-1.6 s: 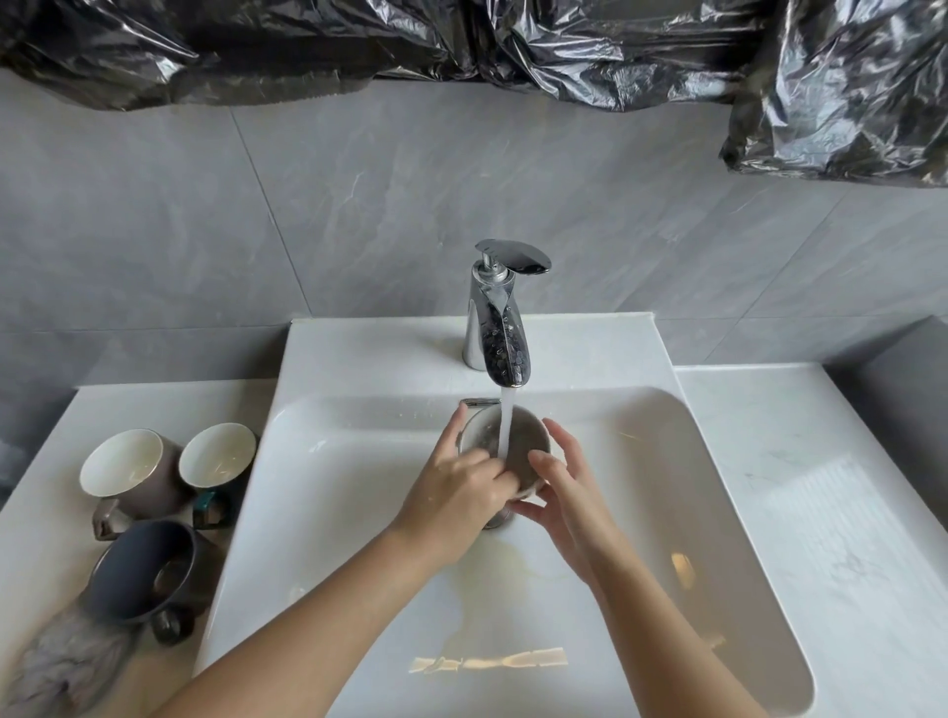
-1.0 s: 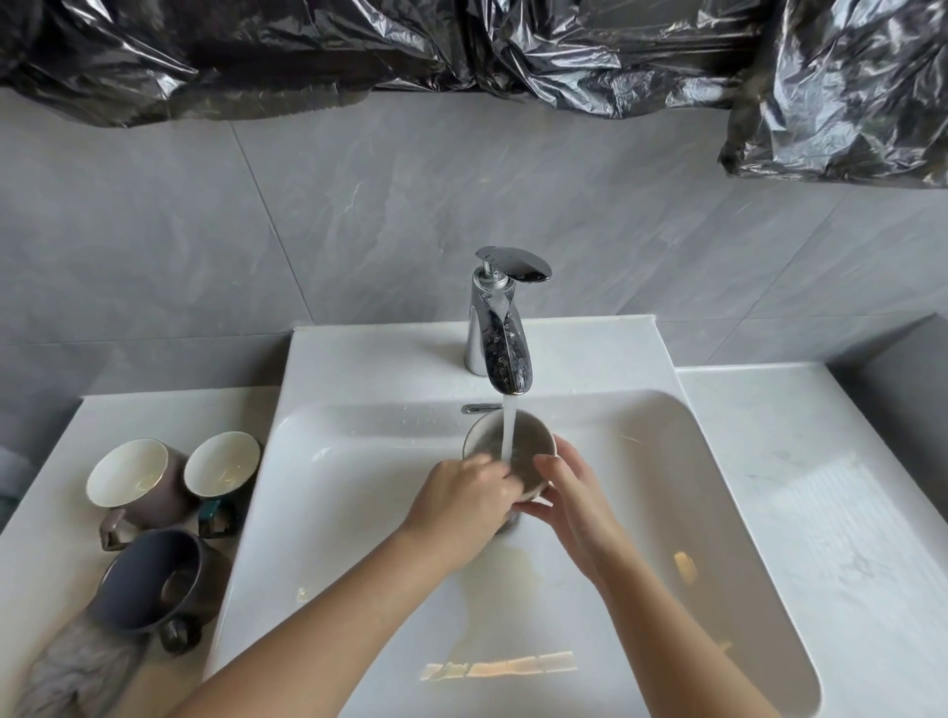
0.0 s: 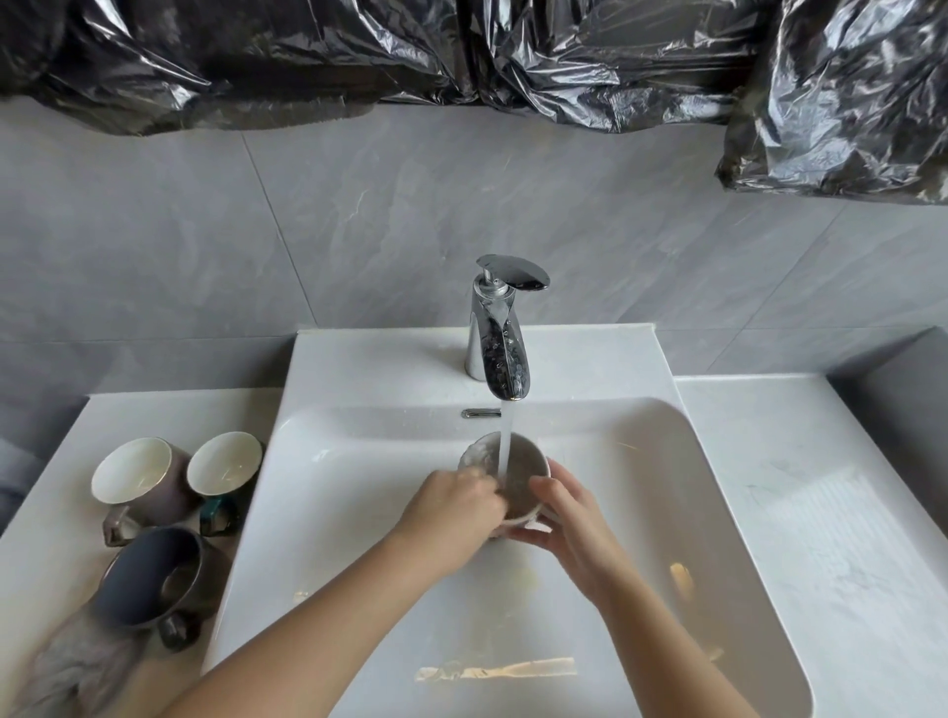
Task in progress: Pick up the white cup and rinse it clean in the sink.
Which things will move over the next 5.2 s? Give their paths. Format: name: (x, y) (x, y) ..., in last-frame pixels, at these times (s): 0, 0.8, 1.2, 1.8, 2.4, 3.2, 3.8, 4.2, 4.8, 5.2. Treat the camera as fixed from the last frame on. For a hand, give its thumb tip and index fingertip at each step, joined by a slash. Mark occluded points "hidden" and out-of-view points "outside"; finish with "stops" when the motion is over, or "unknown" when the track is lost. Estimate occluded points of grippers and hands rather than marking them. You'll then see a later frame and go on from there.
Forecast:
white mug: (507, 478) (504, 481) (510, 490) (507, 489) (506, 488) (505, 497) (506, 477) (482, 479) (495, 468) (469, 468)
left hand: (492, 526)/(498, 518) (472, 510)/(485, 513) (457, 521)/(485, 511) (452, 545)/(469, 546) (485, 547)/(496, 510) (501, 545)/(512, 540) (512, 493)/(511, 480) (476, 456)/(487, 448) (514, 476)/(512, 458) (502, 479)/(505, 445)
right hand: (523, 488)/(507, 458) (525, 479)/(524, 448) (527, 482)/(508, 457) (524, 481)/(511, 453) (524, 481)/(504, 451) (535, 446)/(504, 457) (531, 440)/(513, 441) (497, 446)/(478, 447) (537, 429)/(502, 427) (501, 431)/(482, 443)

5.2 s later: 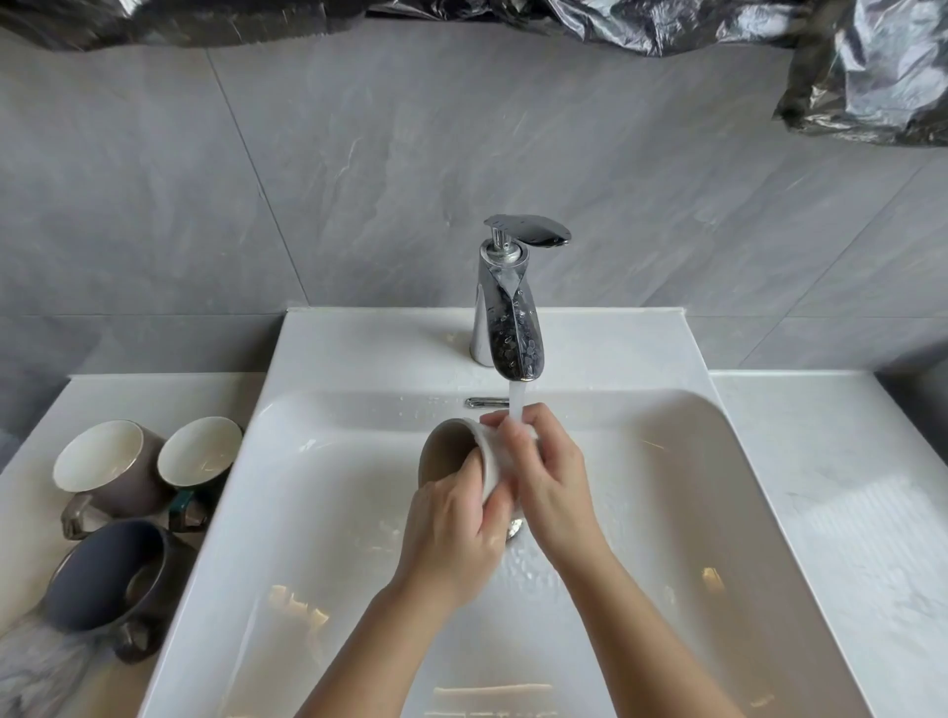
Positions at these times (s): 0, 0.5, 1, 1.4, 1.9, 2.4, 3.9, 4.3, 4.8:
white mug: (470, 462) (502, 476) (506, 461) (501, 454) (502, 459) (482, 467) (513, 444) (503, 442) (479, 456)
left hand: (508, 476)/(513, 438) (481, 450)/(503, 458) (512, 466)/(524, 465) (501, 453)/(522, 440) (478, 414)/(504, 422) (424, 421)/(452, 438) (526, 476)/(522, 517) (521, 499)/(471, 377) (451, 399)/(481, 408)
right hand: (509, 419)/(486, 434) (528, 429)/(496, 430) (552, 425)/(518, 407) (535, 423)/(513, 398) (541, 424)/(525, 386) (518, 424)/(495, 418) (556, 414)/(501, 425) (560, 413)/(496, 433) (503, 431)/(489, 405)

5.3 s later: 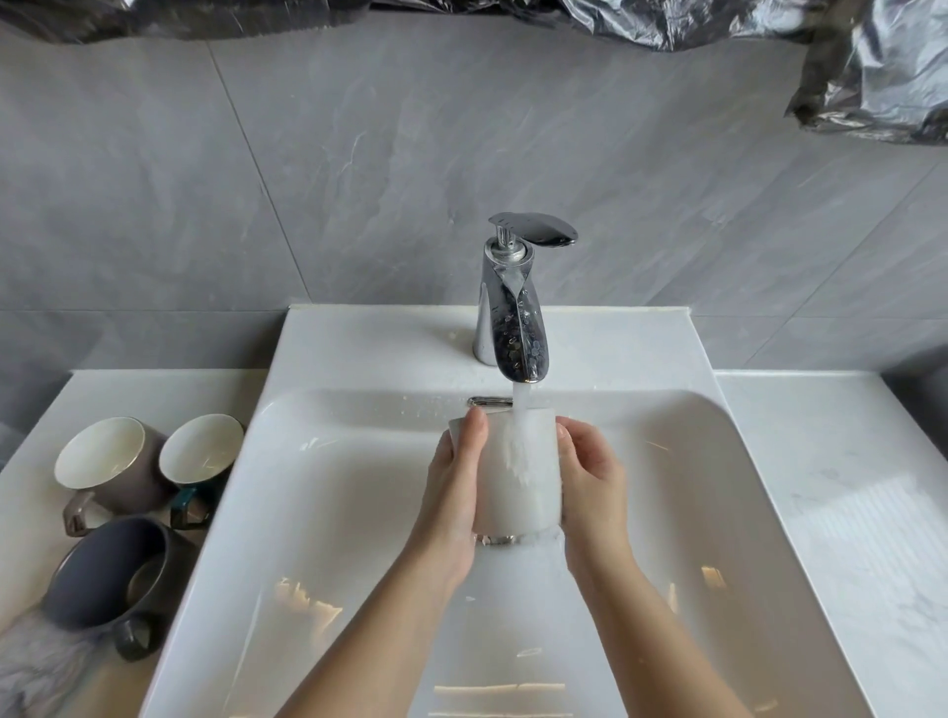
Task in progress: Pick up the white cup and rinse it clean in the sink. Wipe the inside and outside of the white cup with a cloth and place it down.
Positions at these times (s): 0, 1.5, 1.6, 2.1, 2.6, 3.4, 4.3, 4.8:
white mug: (514, 474) (485, 490) (495, 491) (520, 477) (531, 461) (493, 505) (349, 560) (281, 600)
grey cloth: (44, 668) (44, 668) (44, 668) (44, 668) (44, 668) (44, 668) (44, 668) (108, 609)
chrome faucet lever: (533, 228) (533, 228) (533, 228) (533, 228) (540, 248) stops
left hand: (482, 405)/(504, 419) (430, 417)/(488, 447) (441, 414)/(489, 447) (463, 304)/(478, 247) (512, 342)/(562, 275) (481, 549)/(477, 466) (10, 595)/(8, 586) (28, 675)/(24, 631)
right hand: (551, 428)/(539, 424) (494, 488)/(528, 467) (514, 526)/(555, 495) (530, 505)/(611, 507) (527, 504)/(616, 513) (535, 545)/(558, 558) (372, 605)/(466, 630) (295, 650)/(402, 651)

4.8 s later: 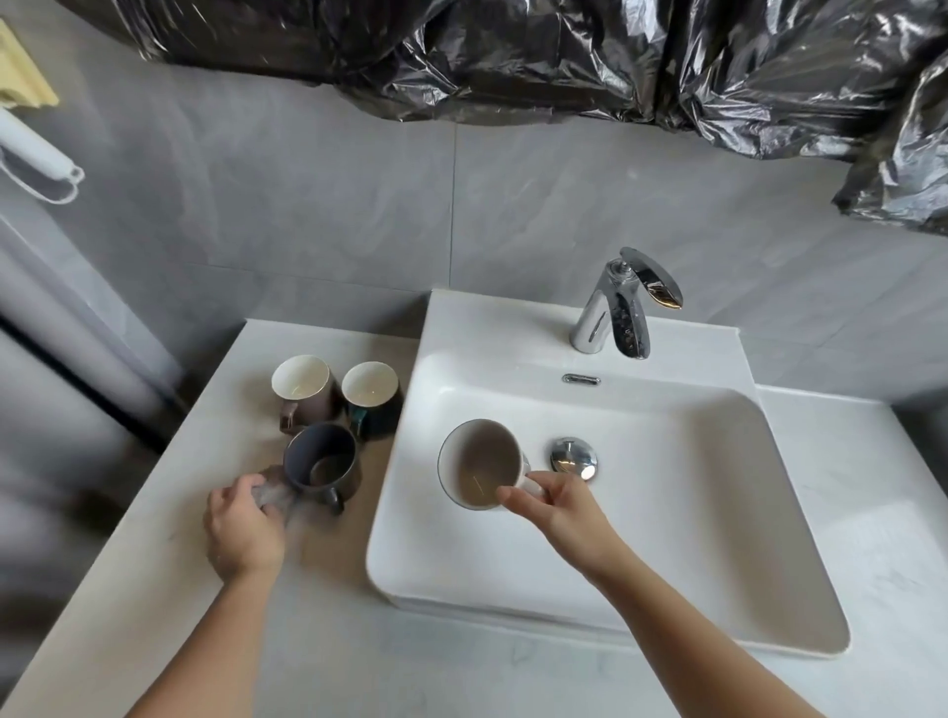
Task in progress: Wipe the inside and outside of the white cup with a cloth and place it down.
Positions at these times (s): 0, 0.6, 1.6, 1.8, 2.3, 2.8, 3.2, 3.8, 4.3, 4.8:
white mug: (483, 465) (546, 461) (615, 467) (620, 482) (638, 487) (638, 485) (616, 477) (617, 466) (627, 449) (630, 449)
grey cloth: (271, 496) (484, 445) (589, 465) (596, 511) (580, 531) (574, 510) hidden hidden hidden hidden
left hand: (265, 513)/(259, 486) (478, 462)/(474, 417) (607, 499)/(601, 479) (607, 528)/(617, 491) (632, 500)/(649, 490) (616, 477)/(644, 466) (607, 494)/(609, 459) (614, 493)/(616, 450) (634, 472)/(627, 434) (624, 472)/(650, 422)
right hand: (495, 491)/(554, 503) (561, 487)/(613, 517) (653, 442)/(592, 464) (649, 445)/(589, 471) (659, 468)/(647, 441) (650, 478)/(645, 444) (649, 445)/(596, 472) (650, 435)/(597, 461) (658, 422)/(613, 443) (679, 416)/(607, 440)

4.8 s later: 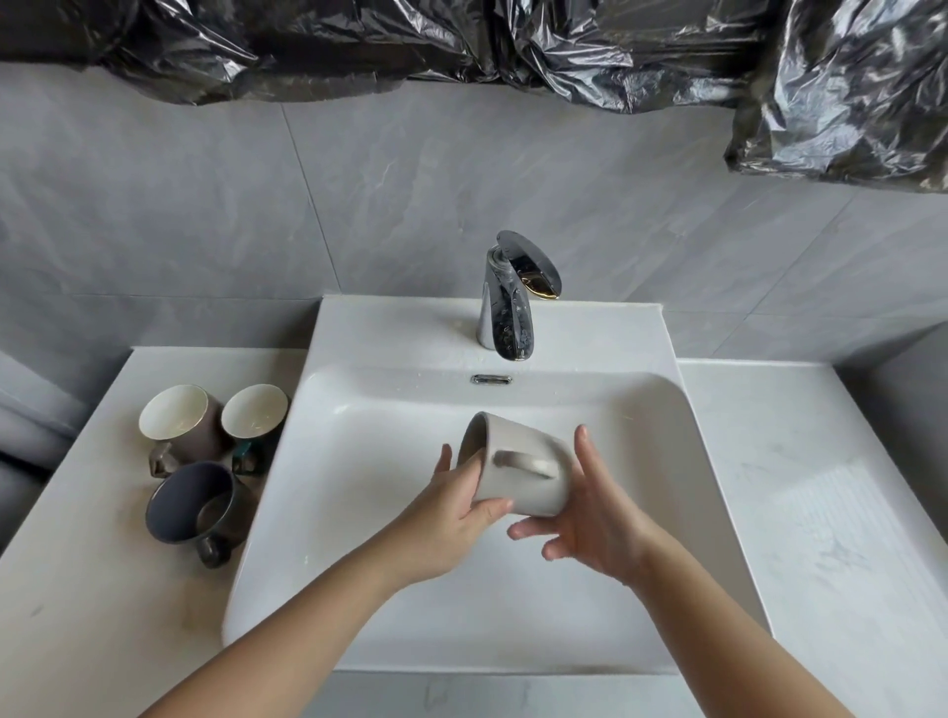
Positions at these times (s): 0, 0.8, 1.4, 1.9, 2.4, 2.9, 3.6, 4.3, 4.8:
white mug: (517, 465) (523, 472) (523, 476) (522, 475) (524, 476) (525, 475) (505, 466) (528, 484) (529, 450)
grey cloth: hidden hidden hidden hidden hidden hidden hidden (472, 453) (464, 432)
left hand: (512, 493)/(532, 434) (512, 475)/(528, 456) (519, 483)/(542, 463) (512, 481)/(529, 459) (527, 509)/(554, 463) (516, 494)/(531, 461) (503, 469)/(519, 439) (481, 424)/(495, 439) (493, 434)/(475, 406)
right hand: (566, 422)/(498, 454) (534, 465)/(538, 431) (540, 466)/(535, 438) (529, 476)/(538, 437) (549, 438)/(528, 456) (544, 440)/(527, 451) (510, 512)/(526, 436) (530, 502)/(523, 444) (513, 480)/(546, 415)

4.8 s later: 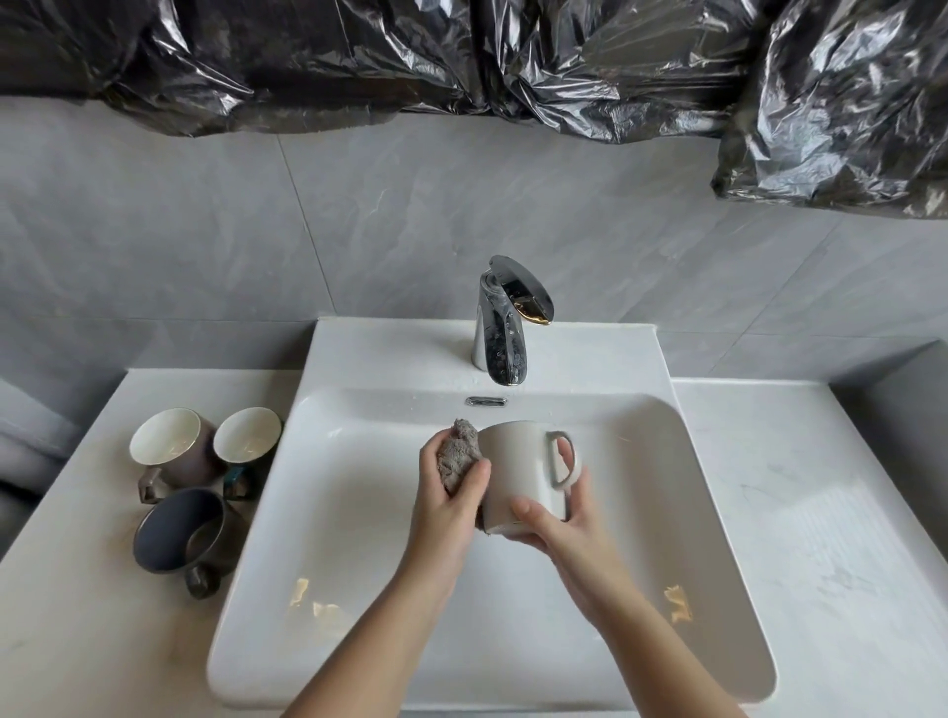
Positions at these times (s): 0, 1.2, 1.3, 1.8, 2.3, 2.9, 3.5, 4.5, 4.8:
white mug: (523, 475) (536, 487) (542, 470) (532, 476) (531, 488) (515, 505) (504, 494) (486, 512) (489, 515)
grey cloth: (458, 457) (508, 458) (506, 484) (488, 474) (488, 470) (457, 532) (444, 483) (451, 466) (450, 471)
left hand: (486, 459)/(468, 430) (511, 473)/(521, 439) (509, 501)/(518, 463) (487, 480)/(493, 441) (488, 470)/(493, 435) (493, 449)/(512, 474) (467, 489)/(473, 441) (447, 451)/(469, 442) (483, 474)/(486, 453)
right hand: (506, 507)/(540, 440) (494, 530)/(546, 447) (504, 516)/(557, 439) (496, 522)/(550, 440) (492, 528)/(548, 445) (517, 538)/(550, 456) (533, 501)/(494, 494) (507, 515)/(493, 489) (510, 505)/(487, 494)

